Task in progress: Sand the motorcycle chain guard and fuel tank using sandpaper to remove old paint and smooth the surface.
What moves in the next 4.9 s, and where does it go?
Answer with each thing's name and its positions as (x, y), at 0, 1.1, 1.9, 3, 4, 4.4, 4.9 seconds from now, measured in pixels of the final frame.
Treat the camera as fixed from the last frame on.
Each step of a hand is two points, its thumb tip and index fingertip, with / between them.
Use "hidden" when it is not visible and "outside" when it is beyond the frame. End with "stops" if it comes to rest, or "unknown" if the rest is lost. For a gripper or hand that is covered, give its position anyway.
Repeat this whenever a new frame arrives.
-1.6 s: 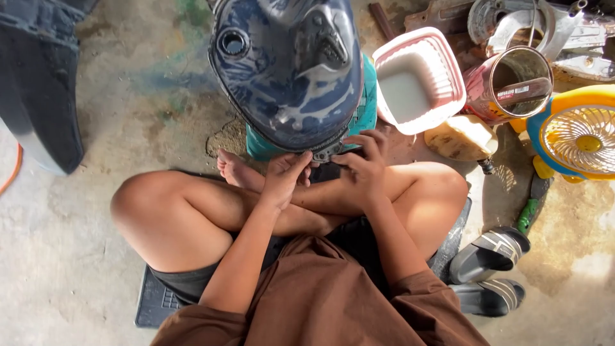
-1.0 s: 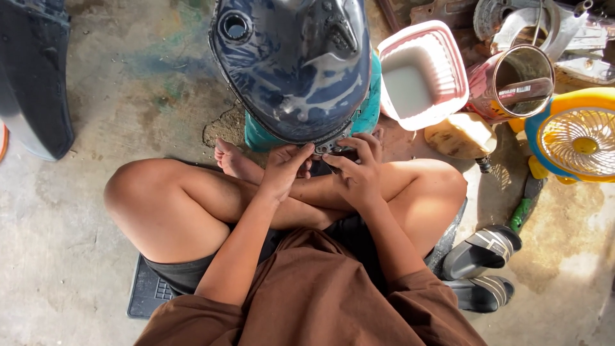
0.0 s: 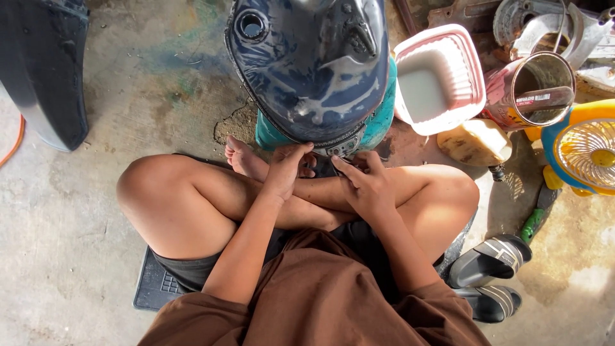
folded brown sandpaper: (346, 165) (328, 169) (342, 174) (361, 162) (376, 97) (386, 82) (466, 46)
left hand: (313, 145)/(314, 153) (294, 138)/(310, 149) (296, 138)/(307, 145) (280, 74)/(282, 67) (326, 142)/(293, 101) (320, 139)/(292, 102) (313, 136)/(290, 99)
right hand: (344, 171)/(332, 161) (323, 170)/(315, 146) (334, 183)/(325, 156) (349, 159)/(351, 148) (379, 118)/(370, 97) (390, 100)/(380, 77) (466, 50)/(461, 29)

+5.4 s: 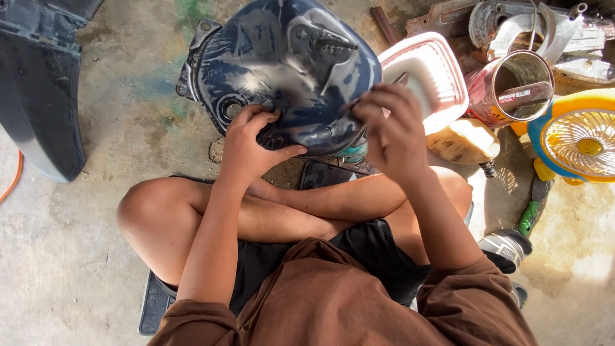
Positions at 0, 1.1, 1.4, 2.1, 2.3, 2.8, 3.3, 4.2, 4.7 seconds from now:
dark blue and silver motorcycle fuel tank: (284, 77) (296, 74) (293, 75) (296, 80) (299, 79) (297, 81) (297, 80) (295, 83) (299, 85)
folded brown sandpaper: (352, 108) (413, 111) (393, 127) (388, 125) (393, 110) (385, 122) (378, 118) (305, 87) hidden
left hand: (303, 146)/(278, 117) (288, 151)/(282, 122) (180, 85)/(159, 74) (198, 88)/(194, 85) (201, 115)/(198, 115) (196, 109)/(189, 99) (199, 119)/(191, 111) (201, 119)/(195, 114) (202, 120)/(195, 116)
right hand: (371, 117)/(354, 111) (420, 103)/(412, 92) (404, 122)/(397, 112) (382, 106)/(396, 111) (388, 85)/(401, 94) (376, 106)/(389, 109) (376, 112)/(376, 104) (315, 99)/(302, 86) (304, 185)/(293, 174)

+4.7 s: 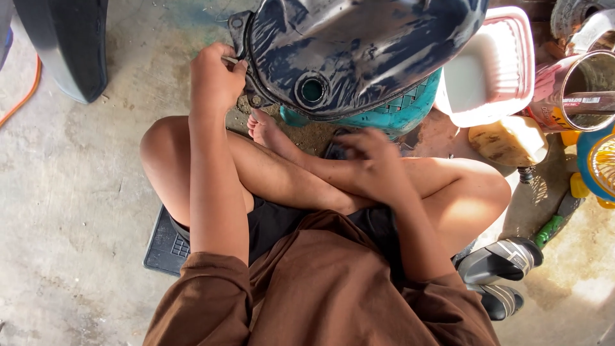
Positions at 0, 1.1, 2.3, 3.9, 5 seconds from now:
dark blue and silver motorcycle fuel tank: (356, 40) (376, 55) (386, 33) outside outside
folded brown sandpaper: hidden (419, 136) (460, 75) hidden (437, 31)
left hand: (243, 61)/(234, 54) (281, 38)/(280, 35) (400, 106)/(374, 17) (269, 1)/outside (238, 14)/outside
right hand: (350, 153)/(334, 138) (426, 105)/(421, 99) (479, 21)/(472, 47) unknown

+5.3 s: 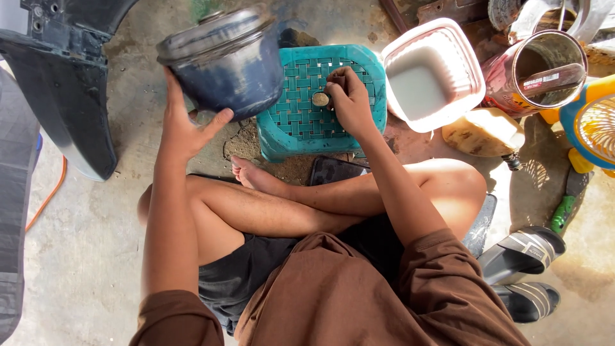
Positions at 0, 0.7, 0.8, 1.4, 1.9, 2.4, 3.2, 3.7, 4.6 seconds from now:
dark blue and silver motorcycle fuel tank: (225, 62) (215, 74) (214, 75) (208, 83) (203, 96) (187, 87) stops
folded brown sandpaper: (338, 86) (339, 91) (340, 91) (341, 91) (340, 92) (342, 94) (341, 94) (347, 98) (321, 89)
left hand: (227, 108)/(169, 63) (209, 96)/(155, 84) (195, 92)/(132, 91) (199, 113)/(166, 86) (183, 132)/(169, 97) (156, 125)/(133, 91) (150, 121)/(123, 117) (157, 116)/(117, 99) (323, 103)/(317, 96)
right hand: (333, 84)/(330, 85) (330, 91)/(328, 87) (331, 91)/(329, 88) (329, 92)/(336, 97) (329, 93)/(344, 102) (330, 95)/(348, 104) (331, 94)/(349, 103) (351, 93)/(336, 90) (350, 83)/(350, 82)

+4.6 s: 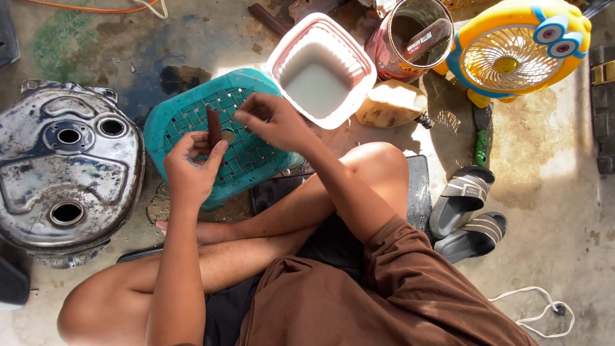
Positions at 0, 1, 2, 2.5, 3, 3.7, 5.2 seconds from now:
folded brown sandpaper: (213, 128) (209, 136) (205, 137) (191, 140) (155, 139) (172, 147) (238, 166)
long silver metal chain guard: hidden outside outside outside (307, 16) (225, 81) (232, 82)
left hand: (221, 141)/(213, 136) (225, 141)/(215, 143) (220, 143)/(207, 138) (206, 147)/(200, 143) (173, 143)/(172, 143) (181, 163)/(179, 157) (231, 172)/(235, 168)
right hand: (236, 115)/(237, 114) outside outside (356, 4)/(394, 0) (306, 48)/outside (195, 219)/(198, 191) (226, 171)/(230, 166)

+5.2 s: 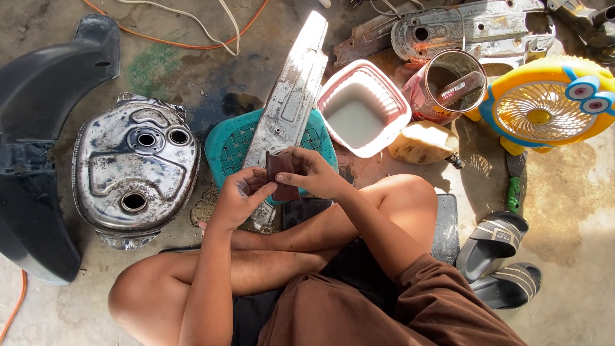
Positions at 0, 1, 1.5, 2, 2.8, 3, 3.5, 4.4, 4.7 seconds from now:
folded brown sandpaper: (282, 175) (357, 98) (353, 114) (361, 108) (362, 107) (368, 103) (345, 105) (258, 130) (281, 115)
long silver metal chain guard: (290, 104) (287, 109) (289, 105) (286, 106) (290, 135) (282, 136) (284, 134) (278, 128) (275, 135)
left hand: (273, 180)/(276, 178) (269, 174)/(257, 159) (289, 196)/(269, 161) (264, 184)/(258, 155) (234, 188)/(225, 151) (215, 189)/(218, 157) (245, 183)/(247, 155) (235, 178)/(217, 157) (239, 177)/(216, 159)
right hand: (274, 175)/(277, 172) (353, 116)/(349, 102) (357, 118)/(352, 116) (361, 112)/(355, 104) (368, 117)/(357, 107) (373, 111)/(361, 100) (348, 112)/(337, 106) (259, 159)/(244, 144) (287, 138)/(269, 129)

